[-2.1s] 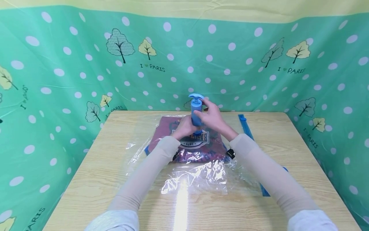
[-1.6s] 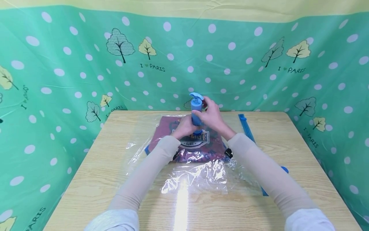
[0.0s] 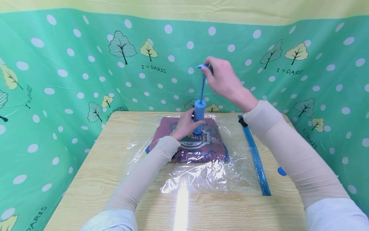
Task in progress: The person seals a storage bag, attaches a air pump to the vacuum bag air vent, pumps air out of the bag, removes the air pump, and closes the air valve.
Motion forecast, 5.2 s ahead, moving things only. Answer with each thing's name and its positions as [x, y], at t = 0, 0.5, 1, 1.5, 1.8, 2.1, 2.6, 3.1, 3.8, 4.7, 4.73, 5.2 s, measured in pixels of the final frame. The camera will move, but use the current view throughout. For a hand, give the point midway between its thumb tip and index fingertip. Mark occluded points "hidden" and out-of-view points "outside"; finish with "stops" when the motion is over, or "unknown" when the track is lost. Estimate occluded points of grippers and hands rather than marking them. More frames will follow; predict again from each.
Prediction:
right hand: [200, 68] [202, 63] [198, 98] [201, 54] [201, 66] [198, 97] [198, 73] [199, 70] [197, 85] [195, 98] [195, 99] [197, 65]

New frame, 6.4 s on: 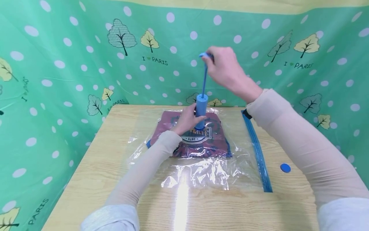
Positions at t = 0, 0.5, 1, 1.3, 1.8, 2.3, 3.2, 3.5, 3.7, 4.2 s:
right hand: [201, 58] [200, 73] [200, 83] [205, 48] [199, 89] [200, 73] [199, 93] [200, 86] [202, 65] [202, 57]

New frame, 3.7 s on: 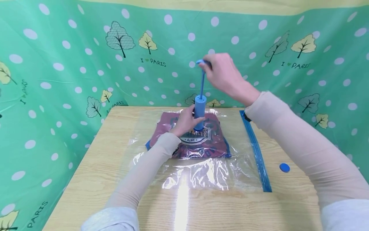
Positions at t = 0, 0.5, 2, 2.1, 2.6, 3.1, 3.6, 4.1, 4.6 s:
right hand: [199, 66] [199, 59] [201, 57] [200, 66] [197, 94] [202, 51] [198, 79] [198, 89] [205, 49]

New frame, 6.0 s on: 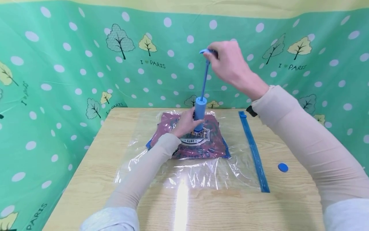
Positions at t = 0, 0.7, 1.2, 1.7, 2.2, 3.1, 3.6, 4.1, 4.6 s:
right hand: [203, 54] [198, 94] [197, 96] [199, 67] [201, 46] [197, 94] [197, 77] [198, 91] [196, 96]

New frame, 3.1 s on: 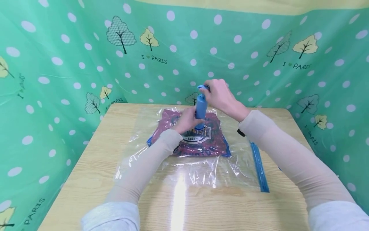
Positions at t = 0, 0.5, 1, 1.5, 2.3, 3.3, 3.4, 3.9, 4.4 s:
right hand: [200, 91] [201, 74] [201, 89] [199, 93] [198, 99] stops

